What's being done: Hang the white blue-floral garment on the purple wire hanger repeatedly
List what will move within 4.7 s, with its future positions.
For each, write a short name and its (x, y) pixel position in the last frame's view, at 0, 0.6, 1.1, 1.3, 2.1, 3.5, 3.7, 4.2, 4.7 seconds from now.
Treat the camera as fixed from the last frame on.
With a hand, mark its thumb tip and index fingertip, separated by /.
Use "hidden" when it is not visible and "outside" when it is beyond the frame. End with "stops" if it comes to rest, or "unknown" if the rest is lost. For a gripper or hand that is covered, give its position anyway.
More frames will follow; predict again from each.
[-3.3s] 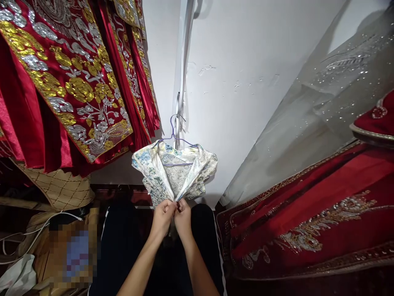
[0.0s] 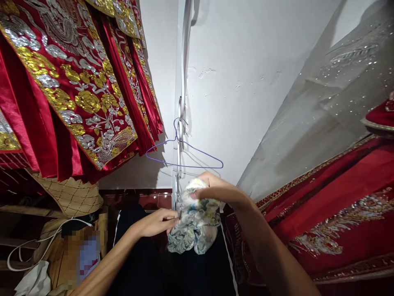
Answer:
white blue-floral garment: (195, 222) (187, 206) (183, 204) (172, 212) (164, 209) (185, 194) (191, 185) (153, 240) (170, 192)
purple wire hanger: (182, 154) (182, 154) (182, 154) (182, 154) (184, 159) (181, 155) (181, 149) (144, 190) (193, 157)
left hand: (180, 218)/(175, 232) (157, 194)/(160, 197) (145, 196)/(150, 193) (137, 196)/(144, 193) (152, 162)/(159, 155) (154, 158)/(155, 160) (156, 158)/(154, 159) (154, 147)/(157, 166) (150, 176)/(160, 182)
right hand: (192, 200)/(195, 204) (203, 160)/(193, 149) (201, 156)/(194, 152) (184, 170)/(181, 167) (186, 183)/(183, 184) (226, 159)/(214, 159) (251, 144)/(222, 143) (187, 197)/(184, 163) (211, 177)/(216, 155)

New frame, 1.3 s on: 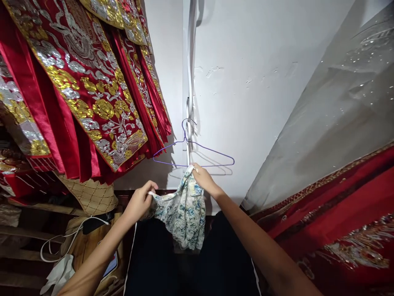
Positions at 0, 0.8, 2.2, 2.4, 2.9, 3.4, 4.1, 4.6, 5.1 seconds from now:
white blue-floral garment: (183, 212) (175, 209) (195, 194) (202, 185) (166, 238) (181, 192) (179, 191) (182, 185) (184, 188)
purple wire hanger: (190, 154) (194, 159) (190, 155) (190, 149) (156, 189) (203, 156) (190, 159) stops
left hand: (148, 195)/(156, 192) (162, 162)/(168, 155) (164, 159)/(164, 161) (166, 159)/(164, 160) (164, 148)/(167, 167) (160, 176)/(170, 182) (183, 212)/(186, 212) (183, 221)/(173, 209) (191, 223)/(192, 230)
right hand: (194, 170)/(190, 167) (197, 183)/(193, 184) (237, 158)/(225, 158) (265, 141)/(233, 141) (198, 197)/(193, 163) (222, 177)/(227, 154) (186, 215)/(186, 230) (186, 219)/(187, 231) (202, 175)/(204, 182)

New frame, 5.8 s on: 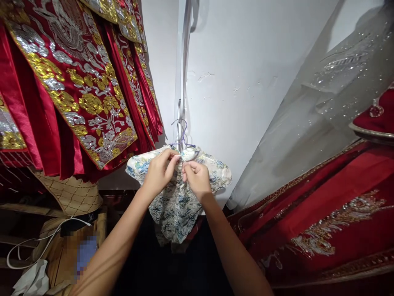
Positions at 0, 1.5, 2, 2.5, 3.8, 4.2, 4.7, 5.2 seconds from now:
white blue-floral garment: (178, 191) (183, 204) (188, 219) (184, 221) (174, 202) (186, 198) (182, 194) (181, 192)
purple wire hanger: (179, 156) (179, 156) (179, 156) (179, 156) (191, 159) (191, 157) (183, 155) (181, 154)
left hand: (180, 156)/(181, 157) (153, 190)/(157, 189) (193, 206)/(198, 197) (166, 227)/(154, 230) (154, 159)/(158, 157) (154, 158)/(159, 157) (149, 149)/(147, 144) (154, 150)/(153, 152)
right hand: (184, 166)/(182, 174) (190, 228)/(194, 241) (194, 199)/(179, 204) (188, 201)/(188, 201) (200, 186)/(196, 168) (225, 174)/(235, 151) (223, 164)/(219, 166) (224, 162)/(215, 165)

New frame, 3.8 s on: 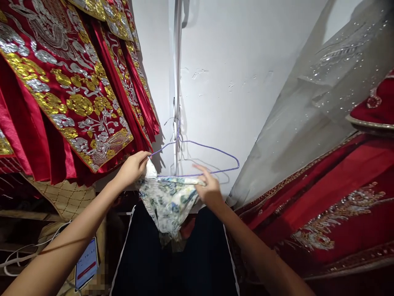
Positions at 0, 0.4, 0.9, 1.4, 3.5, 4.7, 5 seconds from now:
white blue-floral garment: (171, 202) (183, 198) (179, 194) (178, 192) (173, 183) (176, 185) (175, 187)
purple wire hanger: (188, 159) (187, 156) (179, 155) (177, 154) (166, 159) stops
left hand: (150, 159)/(154, 157) (150, 158)/(155, 158) (144, 150)/(142, 145) (150, 151)/(149, 152) (186, 210)/(184, 202) (172, 164)/(175, 156) (171, 162)/(174, 163)
right hand: (197, 186)/(193, 167) (223, 173)/(232, 149) (220, 163)/(216, 165) (221, 161)/(212, 163) unknown

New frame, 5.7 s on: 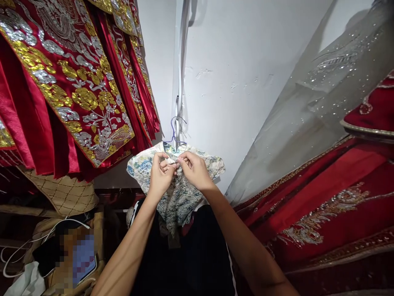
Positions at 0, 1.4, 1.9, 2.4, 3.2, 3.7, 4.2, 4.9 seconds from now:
white blue-floral garment: (176, 189) (172, 189) (165, 208) (160, 217) (190, 231) (178, 212) (171, 199) (175, 193)
left hand: (178, 166)/(170, 158) (157, 167)/(155, 177) (149, 164)/(145, 170) (151, 194)/(157, 192) unknown
right hand: (180, 159)/(179, 162) (204, 194)/(208, 191) (181, 204)/(183, 199) (172, 198)/(165, 202) (173, 197)/(175, 215) (191, 186)/(193, 189) (193, 172)/(192, 175) (207, 168)/(216, 149)

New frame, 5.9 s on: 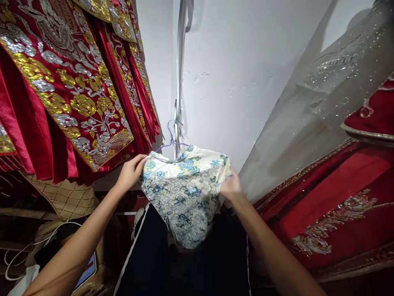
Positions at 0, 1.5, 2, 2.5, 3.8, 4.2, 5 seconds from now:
white blue-floral garment: (185, 191) (164, 189) (164, 191) (165, 190) (163, 190) (164, 190) (171, 182)
left hand: (148, 161)/(151, 159) (134, 190)/(148, 182) (172, 214)/(170, 203) (176, 216)/(174, 202) (176, 217)/(173, 205) (153, 209)/(140, 205) (178, 212)/(178, 214)
right hand: (233, 156)/(213, 158) (193, 175)/(193, 155) (177, 205)/(181, 212) (184, 204)/(182, 203) (185, 201)/(184, 206) (187, 204)/(186, 209) (179, 209)/(176, 215)

